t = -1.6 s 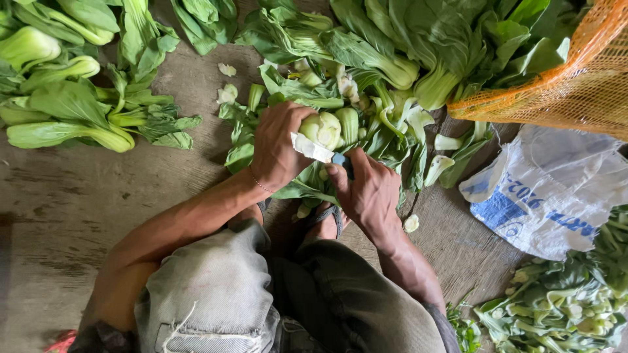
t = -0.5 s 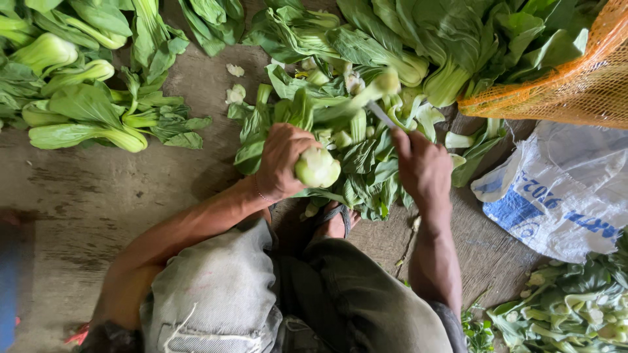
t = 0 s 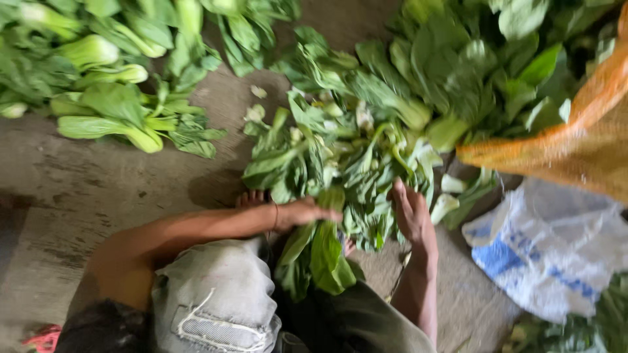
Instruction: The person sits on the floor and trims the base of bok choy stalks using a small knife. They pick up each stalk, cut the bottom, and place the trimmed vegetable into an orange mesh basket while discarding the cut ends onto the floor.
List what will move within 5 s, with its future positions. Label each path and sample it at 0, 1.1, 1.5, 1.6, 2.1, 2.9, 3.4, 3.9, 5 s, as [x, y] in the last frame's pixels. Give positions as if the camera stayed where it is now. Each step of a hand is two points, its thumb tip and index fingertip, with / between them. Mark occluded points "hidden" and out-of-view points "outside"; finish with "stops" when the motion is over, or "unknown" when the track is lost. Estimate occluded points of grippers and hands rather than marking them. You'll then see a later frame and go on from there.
small knife with blue handle: hidden hidden hidden hidden hidden [337, 192] [337, 189] [338, 197] [399, 189]
plump long-leaved bok choy: [399, 105] [399, 105] [399, 105] [399, 105] [406, 116] [329, 153] [334, 163] [329, 173] [329, 244]
left hand: [338, 214]/[339, 213] [25, 25]/outside [373, 137]/[389, 129] [391, 132]/[418, 124] [392, 110]/[410, 99] [330, 170]/[317, 129] [333, 181]/[328, 141] [331, 186]/[323, 152] [318, 269]/[364, 218]
right hand: [400, 181]/[392, 204] [383, 189]/[373, 206] [393, 202]/[381, 219] [401, 211]/[388, 228] [410, 235]/[392, 247] [333, 199]/[353, 195] [333, 199]/[355, 198] [334, 207]/[359, 210] [409, 197]/[393, 210]

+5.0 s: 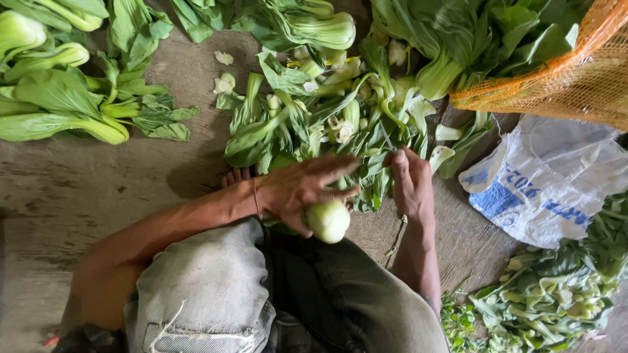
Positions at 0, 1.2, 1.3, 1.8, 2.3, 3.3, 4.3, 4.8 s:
small knife with blue handle: [392, 147] hidden hidden hidden [373, 159] [335, 158] hidden hidden
plump ribbed bok choy: [317, 27] [317, 27] [317, 27] [317, 27] [334, 91] [320, 138] [305, 152] [316, 180]
left hand: [318, 240]/[358, 184] outside outside [337, 54]/[350, 5] [333, 118]/[326, 61] [319, 156]/[308, 119] [324, 145]/[324, 142] [342, 165]/[346, 176]
right hand: [403, 155]/[388, 169] [374, 143]/[360, 162] [367, 148]/[354, 167] [369, 163]/[359, 181] [373, 164]/[373, 169] [333, 166]/[358, 167] [381, 148]/[375, 167] [392, 134]/[381, 158]

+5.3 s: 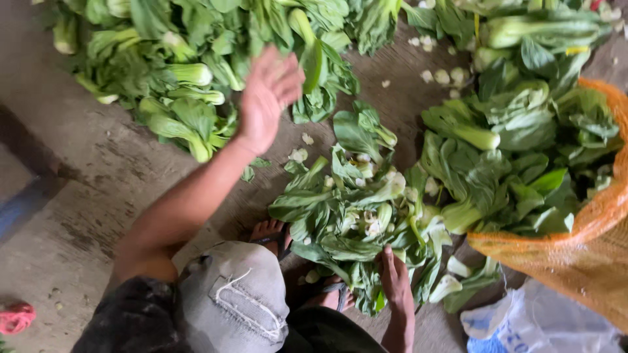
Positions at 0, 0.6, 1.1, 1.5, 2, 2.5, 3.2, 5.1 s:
small knife with blue handle: hidden hidden hidden [415, 258] [389, 248] [365, 240] [376, 237] hidden
small slender bok choy: [378, 129] [378, 129] [391, 167] [386, 199] [363, 234] [363, 220] [357, 226] hidden
smooth pale-stemmed bok choy: [469, 132] [469, 132] hidden hidden hidden hidden hidden [443, 144]
left hand: [258, 72]/[274, 55] [364, 155]/[375, 139] [395, 177]/[392, 164] [375, 205]/[389, 199] [358, 234]/[362, 238] [351, 213]/[360, 224] [347, 221]/[355, 233] [432, 158]/[444, 129]
right hand: [390, 247]/[379, 267] [389, 267]/[376, 285] [398, 278]/[381, 293] [399, 247]/[401, 247] [372, 249]/[376, 239] [369, 246]/[373, 246] [382, 242]/[380, 258] [395, 284]/[380, 289]

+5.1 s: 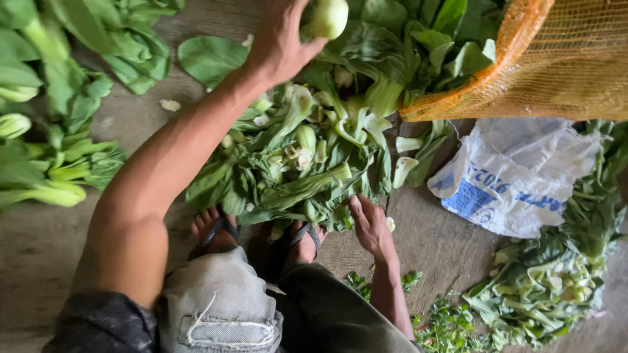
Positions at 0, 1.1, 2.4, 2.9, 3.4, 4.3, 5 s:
small knife with blue handle: hidden [288, 198] [316, 163] [392, 100] [403, 73] [303, 209] [363, 173]
smooth pale-stemmed bok choy: [324, 20] [272, 184] [156, 135] hidden hidden hidden hidden
large thick bok choy: [389, 86] [389, 86] [389, 86] [389, 86] [386, 71] [250, 188] [172, 120]
left hand: [325, 42]/outside [288, 205]/[283, 181] [173, 139]/[177, 113] [205, 133]/[208, 120] [240, 163]/[242, 154] [279, 200]/[258, 144] [191, 110]/[182, 80]
right hand: [354, 196]/[346, 203] [284, 208]/[304, 192] [323, 168]/[334, 182] [362, 106]/[392, 108] [373, 83]/[424, 76] [302, 174]/[283, 190] [358, 180]/[363, 179]

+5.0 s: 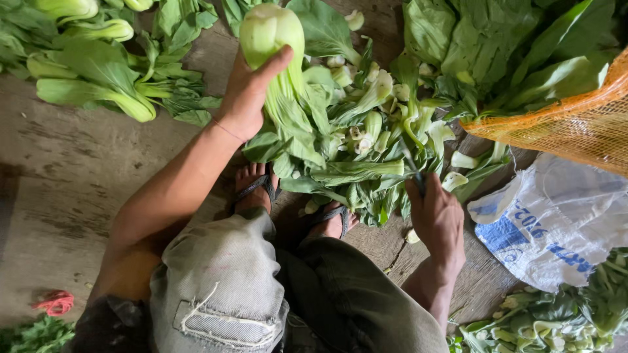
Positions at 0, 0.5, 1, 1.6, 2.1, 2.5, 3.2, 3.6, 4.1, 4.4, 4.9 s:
small knife with blue handle: [416, 175] [360, 184] [350, 176] [345, 172] [352, 174] [417, 148] hidden hidden [432, 86] [468, 8] [322, 180]
large thick bok choy: [278, 64] [336, 134] [339, 140] [334, 143] [324, 170] [330, 181] [309, 86] hidden hidden hidden hidden
bright green bok choy: hidden hidden hidden hidden hidden hidden hidden outside outside outside [298, 91]
left hand: [290, 61]/[281, 34] [334, 178]/[345, 116] [335, 180]/[347, 123] [332, 178]/[329, 119] [322, 206]/[336, 154] [318, 219]/[339, 156] [307, 72]/[317, 59] outside [247, 58]/[247, 53] [259, 79]/[260, 74] [290, 70]/[311, 74]
right hand: [409, 179]/[413, 181] [364, 192]/[388, 172] [348, 190]/[379, 173] [343, 186]/[375, 177] [361, 170]/[384, 172] [417, 154]/[427, 164] [407, 144]/[397, 153] [378, 148]/[373, 157] [424, 90]/[441, 92] [443, 20]/outside [324, 177]/[322, 154]

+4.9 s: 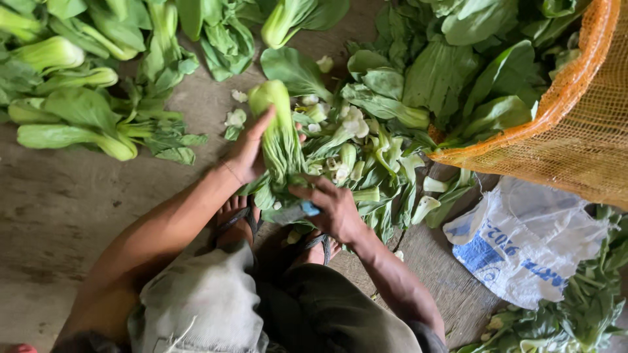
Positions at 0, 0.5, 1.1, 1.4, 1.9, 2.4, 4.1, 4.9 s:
small knife with blue handle: [302, 210] [334, 196] [325, 197] [342, 195] [326, 209] [344, 195] [341, 184] [359, 89]
bright green bok choy: [277, 127] [312, 160] [312, 174] [313, 198] [310, 184] [308, 197] hidden hidden
thin wilted bok choy: [394, 110] [394, 110] [394, 110] [394, 110] [394, 110] [394, 110] [394, 110] [409, 116]
left hand: [268, 109]/[289, 111] [323, 186]/[315, 138] [314, 209]/[317, 153] [315, 222]/[321, 176] [316, 210]/[315, 163] [309, 223]/[311, 177] outside [292, 152]/[293, 146]
right hand: [305, 207]/[301, 184] [340, 201]/[351, 191] [324, 208]/[345, 195] [338, 204]/[357, 195] [323, 220]/[344, 206] [342, 199]/[358, 199] [328, 191]/[322, 187] [362, 103]/[371, 79]

